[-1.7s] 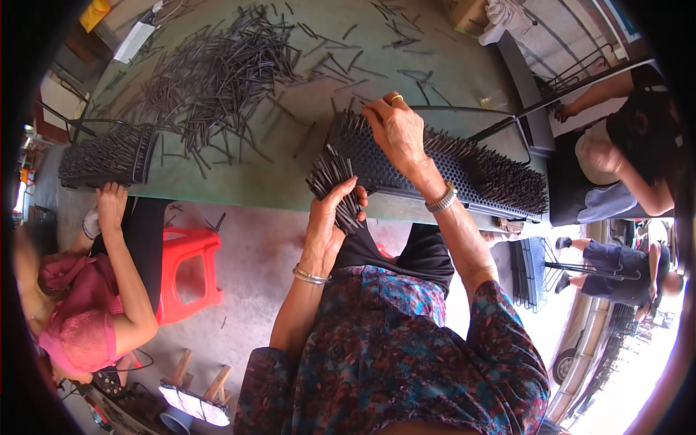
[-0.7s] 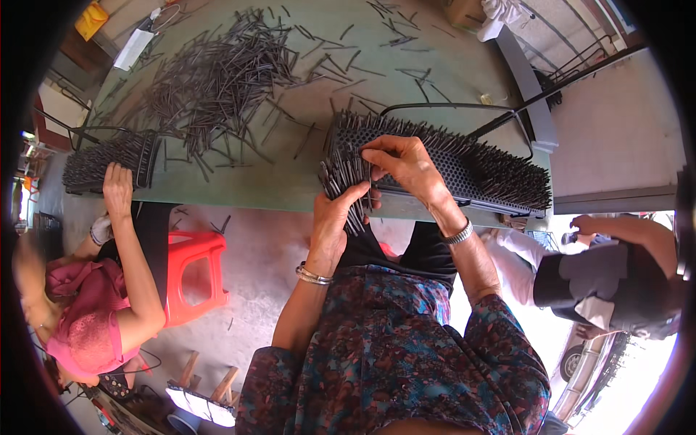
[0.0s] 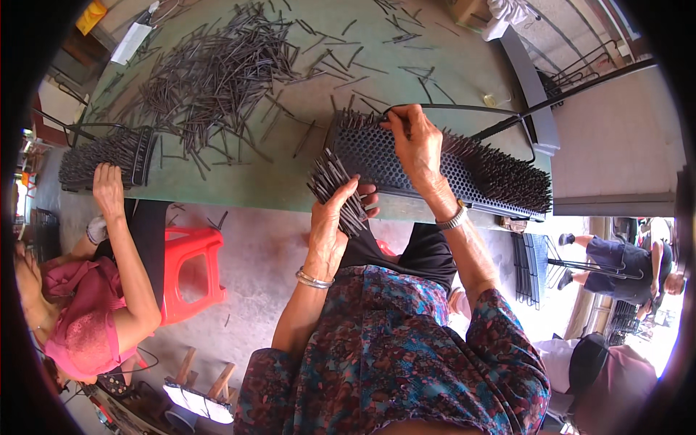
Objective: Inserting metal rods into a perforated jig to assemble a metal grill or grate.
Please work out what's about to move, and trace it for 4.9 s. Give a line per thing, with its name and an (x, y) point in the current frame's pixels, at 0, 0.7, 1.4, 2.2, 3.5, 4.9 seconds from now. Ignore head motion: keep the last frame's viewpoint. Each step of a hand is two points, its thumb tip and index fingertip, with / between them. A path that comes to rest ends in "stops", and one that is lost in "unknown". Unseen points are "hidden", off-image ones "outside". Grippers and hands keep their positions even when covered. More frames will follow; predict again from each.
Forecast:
bundle of dark metal rods: (338, 190) (340, 189) (344, 191) (343, 190) (350, 189) (355, 196)
left hand: (351, 181)/(356, 178) (356, 182)/(359, 183) (364, 182)/(366, 180) (361, 182)/(363, 182) (368, 184)/(371, 185) (376, 189)/(378, 194)
right hand: (392, 116)/(398, 115) (379, 118)/(379, 113) (366, 166)/(362, 162) (406, 121)/(406, 118) (380, 135)/(387, 120) (415, 118)/(417, 113)

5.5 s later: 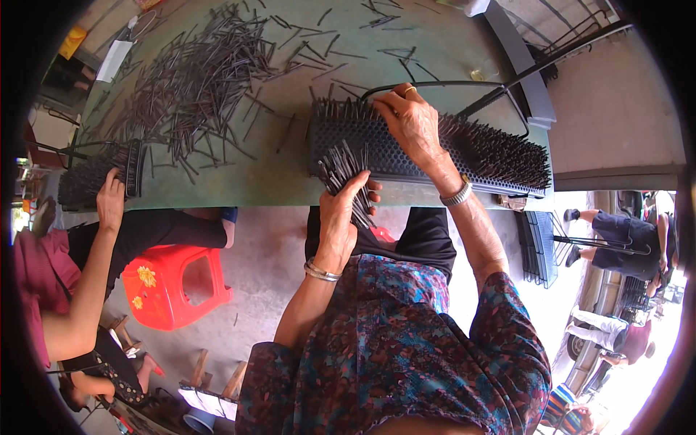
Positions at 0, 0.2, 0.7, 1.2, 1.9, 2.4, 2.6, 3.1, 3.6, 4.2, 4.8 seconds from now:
bundle of dark metal rods: (346, 181) (346, 181) (348, 186) (353, 186) (353, 186) (355, 182) (352, 181) (358, 188) (326, 190) (319, 188) (320, 188)
left hand: (363, 173)/(368, 179) (364, 174)/(367, 179) (368, 176)/(372, 174) (371, 178)/(376, 175) (368, 176)/(372, 181) (371, 176)/(374, 182) (370, 175)/(374, 178) (377, 185)/(380, 188) (336, 174)/(342, 171) stops
right hand: (378, 106)/(380, 97) (375, 119)/(380, 110) (408, 126)/(407, 125) (413, 105)/(413, 105) (412, 105)/(412, 102) (394, 113)/(394, 104) (389, 130)/(393, 112) (385, 154)/(379, 151) (357, 98)/(362, 95) (331, 104)/(333, 96) (326, 104)/(327, 97)

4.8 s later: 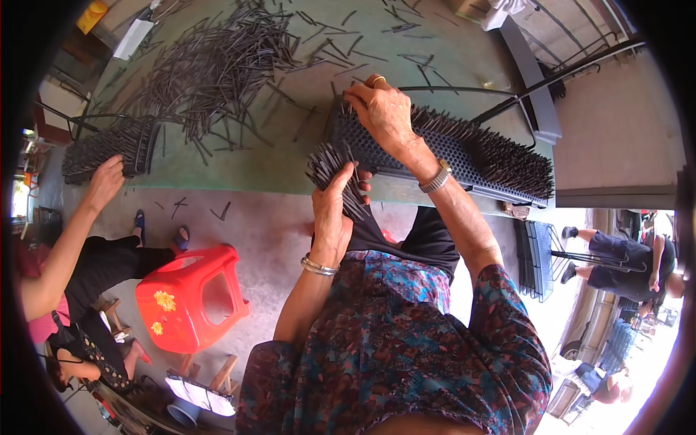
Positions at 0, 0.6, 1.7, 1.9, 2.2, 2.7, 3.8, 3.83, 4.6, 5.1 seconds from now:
bundle of dark metal rods: (336, 178) (338, 177) (338, 179) (339, 176) (341, 175) (347, 177) (339, 176) (329, 174) (275, 142) (330, 163)
left hand: (348, 163)/(354, 164) (353, 163)/(360, 163) (352, 164)/(358, 165) (353, 163)/(359, 163) (358, 164)/(362, 161) (369, 168)/(371, 168) (356, 164)/(358, 166) (350, 161)/(350, 165) (292, 132)/(296, 139) (343, 155)/(347, 159)
right hand: (349, 99)/(350, 92) (356, 153)/(355, 149) (373, 94)/(378, 91) (368, 98)/(370, 92) (365, 105)/(369, 93) (369, 149)/(370, 151) (386, 137)/(384, 138) (389, 133)/(387, 133) (388, 104)/(390, 100) (378, 108)/(378, 101)

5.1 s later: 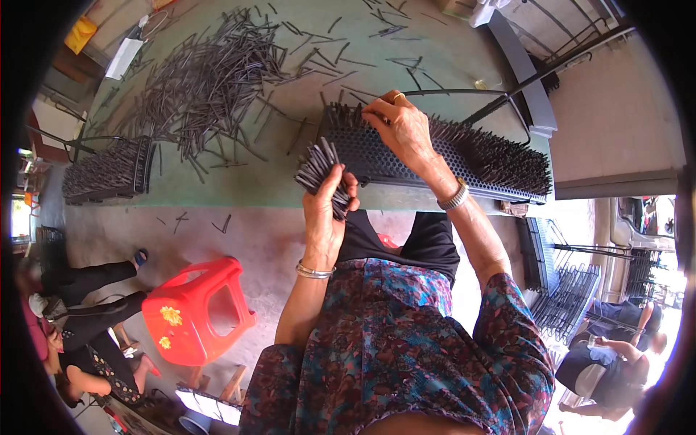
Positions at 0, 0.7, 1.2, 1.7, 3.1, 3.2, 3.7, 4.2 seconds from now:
bundle of dark metal rods: (324, 174) (347, 180) (352, 186) (354, 187) (358, 199) stops
left hand: (336, 166)/(340, 169) (363, 173)/(368, 175) (369, 179)/(374, 186) (369, 183)/(372, 188) (372, 189)/(379, 190) stops
right hand: (369, 115)/(369, 108) (364, 157)/(363, 156) (375, 156)/(371, 159) (379, 158)/(373, 157) (398, 99)/(400, 98) (398, 99)/(399, 98) (396, 101)/(397, 99) (394, 103)/(396, 101)

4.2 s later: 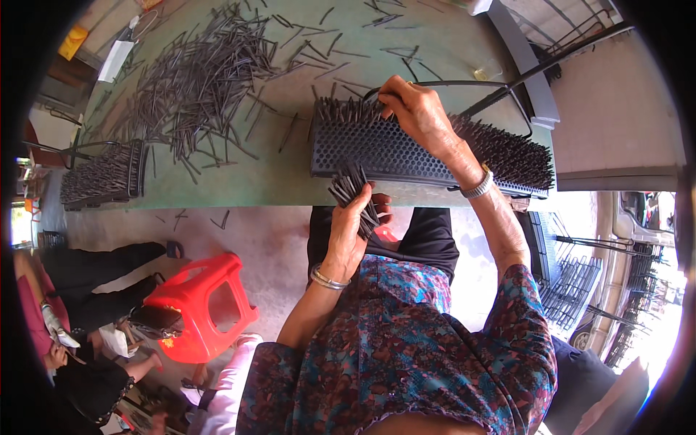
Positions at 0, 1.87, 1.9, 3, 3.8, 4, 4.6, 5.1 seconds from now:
bundle of dark metal rods: (353, 196) (355, 193) (355, 194) (353, 185) (353, 187) (358, 188) (369, 193) (365, 190)
left hand: (366, 185)/(372, 186) (371, 184)/(377, 179) (371, 184)/(375, 177) (371, 176)/(374, 177) (372, 176)/(374, 175) (375, 178)/(378, 173) (381, 182)/(387, 185) (381, 183)/(383, 181)
right hand: (385, 97)/(387, 94) (379, 96)/(380, 94) (379, 97)/(380, 94) (375, 113)/(380, 99) (375, 160)/(373, 156) (383, 163)/(380, 162) (410, 108)/(412, 102) (399, 111)/(397, 105)

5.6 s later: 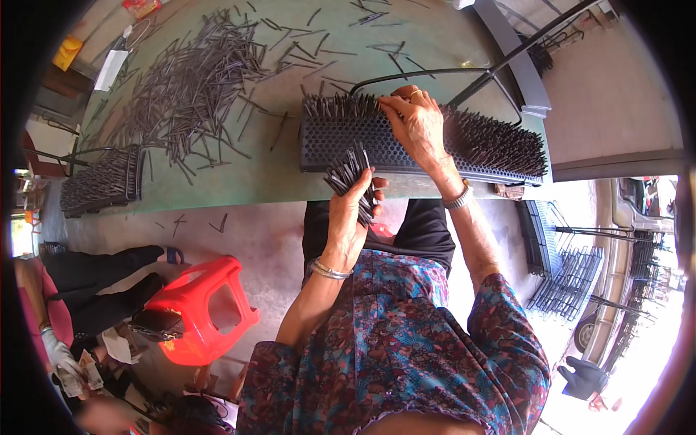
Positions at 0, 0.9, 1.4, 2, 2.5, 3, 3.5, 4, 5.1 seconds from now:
left hand: (365, 170)/(371, 171) (378, 176)/(383, 177) (374, 169)/(382, 173) (374, 173)/(380, 174) (376, 175)/(381, 173) (375, 177)/(380, 174) (373, 176)/(378, 175) (374, 177)/(380, 175) (381, 170)/(388, 176)
right hand: (384, 109)/(382, 97) (384, 152)/(381, 152) (412, 101)/(414, 99) (409, 99)/(407, 96) (406, 101)/(404, 97) (402, 103)/(400, 99) (388, 109)/(389, 101) (388, 104)/(389, 96) (401, 111)/(403, 106)

